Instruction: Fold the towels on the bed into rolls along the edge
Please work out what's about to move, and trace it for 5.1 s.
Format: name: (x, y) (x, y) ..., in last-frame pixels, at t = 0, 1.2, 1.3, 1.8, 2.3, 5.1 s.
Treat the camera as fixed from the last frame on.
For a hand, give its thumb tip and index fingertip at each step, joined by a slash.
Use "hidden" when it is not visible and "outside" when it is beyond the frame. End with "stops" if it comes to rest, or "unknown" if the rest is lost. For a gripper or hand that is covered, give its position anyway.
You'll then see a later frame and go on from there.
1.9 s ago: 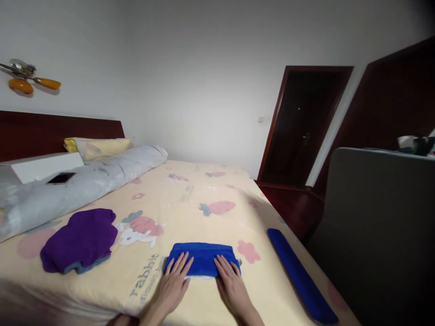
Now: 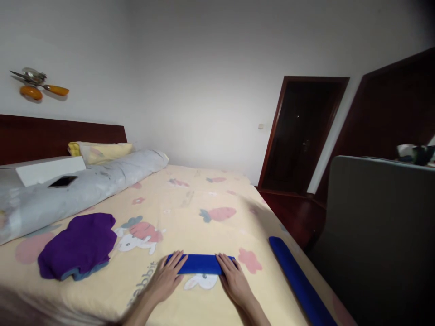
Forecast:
bright blue towel with white tag: (201, 264) (269, 260) (275, 262) (280, 227) (286, 266) (278, 277)
left hand: (179, 274)/(188, 256) (185, 301)/(193, 284) (185, 301)/(192, 285) (185, 300)/(192, 285) (184, 300)/(191, 285) (91, 223)/(86, 232)
right hand: (223, 276)/(216, 257) (268, 226)/(259, 217) (276, 229)/(268, 220) (291, 212)/(282, 205) (307, 311)/(296, 298) unknown

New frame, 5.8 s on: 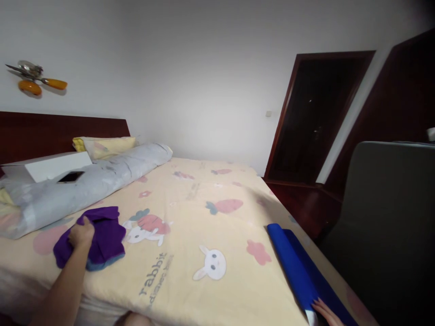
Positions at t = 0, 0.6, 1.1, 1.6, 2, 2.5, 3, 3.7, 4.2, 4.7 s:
purple towel: (95, 236) (155, 241) (213, 242) (206, 260) (203, 256) (204, 259) (200, 250) (196, 254) (193, 254) (196, 257)
left hand: (93, 212)/(87, 219) (190, 209)/(189, 205) (172, 199)/(175, 202) (162, 203)/(164, 202) (148, 206)/(149, 206) (155, 216)/(152, 218) (154, 208)/(155, 211) (137, 253)/(135, 247) (123, 261)/(122, 256) (118, 268)/(118, 264)

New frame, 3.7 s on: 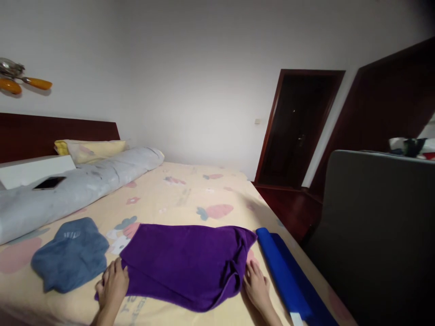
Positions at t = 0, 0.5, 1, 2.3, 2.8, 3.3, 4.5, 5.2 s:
purple towel: (185, 263) (181, 264) (184, 266) (193, 272) (192, 273) (194, 268) stops
left hand: (122, 265)/(119, 258) (105, 274)/(104, 269) (98, 283)/(99, 278) (151, 229)/(153, 229) (148, 228)/(144, 225) (148, 219)/(146, 215) (149, 232)/(145, 226) (189, 261)/(189, 248)
right hand: (245, 273)/(244, 263) (236, 263)/(239, 259) (261, 292)/(260, 272) (250, 239)/(248, 236) (247, 230)/(248, 230) (247, 237)/(249, 229) (251, 243)/(254, 236) (215, 269)/(218, 254)

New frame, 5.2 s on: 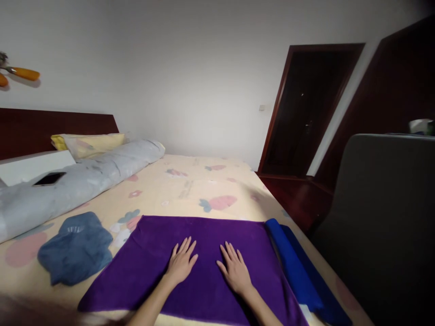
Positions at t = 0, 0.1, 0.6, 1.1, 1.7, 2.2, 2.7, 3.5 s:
left hand: (192, 254)/(192, 241) (187, 254)/(185, 241) (118, 271)/(114, 256) (174, 272)/(179, 256) (139, 295)/(134, 277) (176, 241)/(172, 231) (141, 235)/(138, 226) (147, 228)/(144, 222)
right hand: (219, 261)/(222, 246) (225, 264)/(229, 249) (270, 293)/(270, 275) (241, 285)/(238, 270) (254, 299)/(254, 277) unknown

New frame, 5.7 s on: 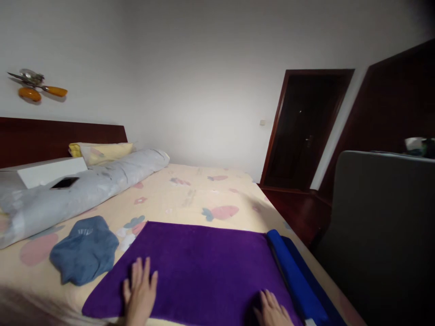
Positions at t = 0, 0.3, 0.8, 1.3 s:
left hand: (153, 276)/(148, 259) (201, 270)/(203, 254) (141, 271)/(133, 258) (199, 252)/(202, 241)

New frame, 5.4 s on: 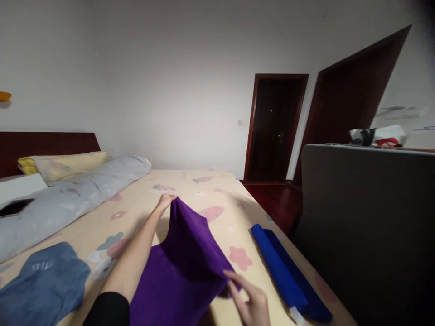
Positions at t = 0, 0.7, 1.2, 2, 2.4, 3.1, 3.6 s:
purple towel: (180, 270) (191, 242) (194, 236) (196, 235) (195, 229) (191, 230) (191, 229)
left hand: (179, 194)/(178, 193) (146, 191)/(140, 191) (149, 200)/(147, 196) (151, 196)/(144, 196) (147, 199)/(144, 194) (145, 197)/(141, 197) (142, 197)/(137, 201)
right hand: (227, 286)/(221, 275) (234, 196)/(235, 189) (236, 191)/(235, 187) (235, 184)/(238, 187) (232, 187)/(234, 185) (232, 185)/(234, 191) (232, 180)/(237, 194)

